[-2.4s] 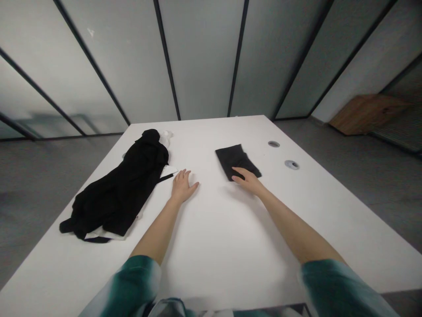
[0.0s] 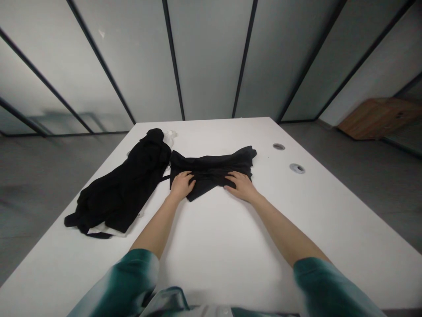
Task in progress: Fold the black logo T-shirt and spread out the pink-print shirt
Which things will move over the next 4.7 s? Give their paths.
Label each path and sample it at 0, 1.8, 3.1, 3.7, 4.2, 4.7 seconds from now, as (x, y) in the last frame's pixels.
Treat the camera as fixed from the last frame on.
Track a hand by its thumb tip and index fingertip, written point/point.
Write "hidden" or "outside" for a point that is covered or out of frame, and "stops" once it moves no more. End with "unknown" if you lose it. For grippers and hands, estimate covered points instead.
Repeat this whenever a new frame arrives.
black Nike logo T-shirt: (211, 172) (141, 170) (139, 175) stops
left hand: (195, 180)/(195, 177) (157, 157)/(149, 152) (192, 178)/(193, 173) (202, 184)/(194, 171) (203, 186)/(194, 172) unknown
right hand: (226, 184)/(225, 179) (257, 176)/(253, 178) (242, 175)/(240, 171) (233, 182)/(238, 170) (231, 185)/(238, 172) (231, 186)/(237, 173)

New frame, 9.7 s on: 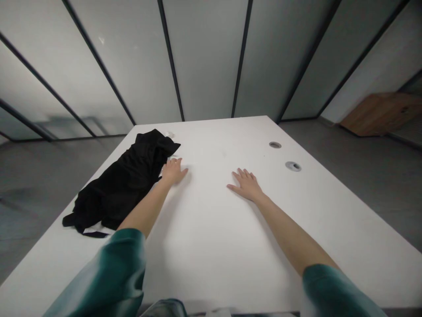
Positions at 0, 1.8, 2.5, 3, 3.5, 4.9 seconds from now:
black Nike logo T-shirt: (136, 173) (211, 199) (217, 176) (217, 169) (225, 173) (226, 171)
left hand: (185, 169)/(180, 159) (174, 157)/(172, 155) (199, 176)/(194, 168) (201, 182)/(196, 170) (192, 179)/(185, 172) (195, 176)/(194, 168)
right hand: (227, 185)/(232, 173) (249, 151)/(249, 145) (254, 171)/(258, 170) (242, 171)/(243, 171) (265, 160)/(265, 159) (233, 179)/(238, 170)

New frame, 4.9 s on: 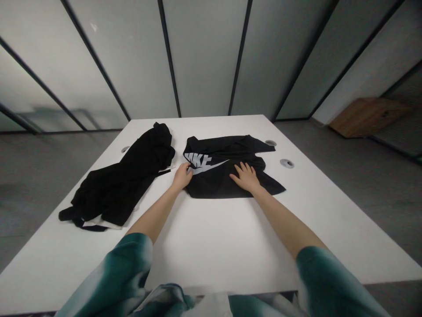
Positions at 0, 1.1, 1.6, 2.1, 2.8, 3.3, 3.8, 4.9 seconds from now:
black Nike logo T-shirt: (224, 167) (221, 173) (222, 196) (219, 192) (224, 196) stops
left hand: (194, 171)/(193, 164) (195, 176)/(193, 167) (203, 172)/(202, 166) (198, 140)/(195, 132) (202, 170)/(197, 163) (201, 167)/(197, 160) stops
right hand: (230, 175)/(235, 166) (243, 173)/(247, 165) (238, 171)/(239, 169) (237, 170)/(235, 166) (250, 169)/(249, 166) (261, 151)/(266, 152) (262, 138)/(263, 136) (274, 151)/(280, 148)

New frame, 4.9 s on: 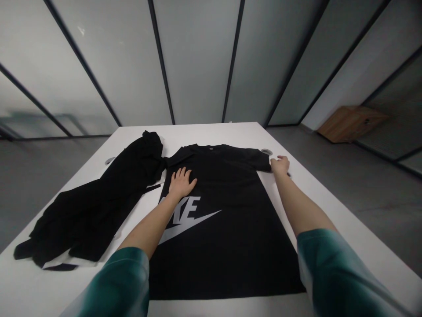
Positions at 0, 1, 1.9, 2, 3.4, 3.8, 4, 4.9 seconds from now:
black Nike logo T-shirt: (222, 206) (223, 209) (218, 210) (218, 210) (214, 209) stops
left hand: (196, 179)/(190, 171) (195, 181)/(189, 172) (196, 181)/(190, 172) (196, 181)/(190, 172) (196, 181)/(190, 172) (176, 159)/(171, 157) (173, 161)/(169, 158) (178, 150)/(176, 148)
right hand: (271, 160)/(276, 157) (260, 165)/(262, 160) (231, 165)/(230, 158) (229, 171)/(231, 162) (227, 179)/(228, 172) stops

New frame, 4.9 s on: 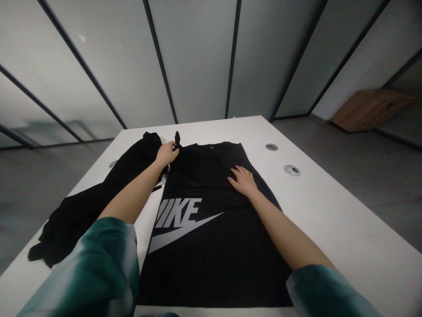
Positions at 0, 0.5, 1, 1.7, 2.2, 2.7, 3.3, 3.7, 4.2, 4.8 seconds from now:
black Nike logo T-shirt: (214, 209) (215, 208) (215, 208) (220, 204) (216, 189) (214, 180) (213, 177) stops
left hand: (178, 150)/(176, 147) (196, 172)/(193, 163) (193, 168)/(188, 160) (196, 185)/(188, 174) (195, 175)/(187, 166) (191, 169)/(187, 171) (184, 192)/(181, 182) (172, 187)/(166, 181) (171, 193)/(167, 181) (167, 192)/(173, 187)
right hand: (229, 177)/(230, 169) (229, 177)/(230, 169) (228, 177)/(230, 169) (256, 156)/(251, 157) (232, 186)/(238, 175) (230, 177)/(236, 167) (244, 185)/(243, 178) (259, 179)/(262, 176) (257, 187)/(260, 177) (260, 190)/(256, 189)

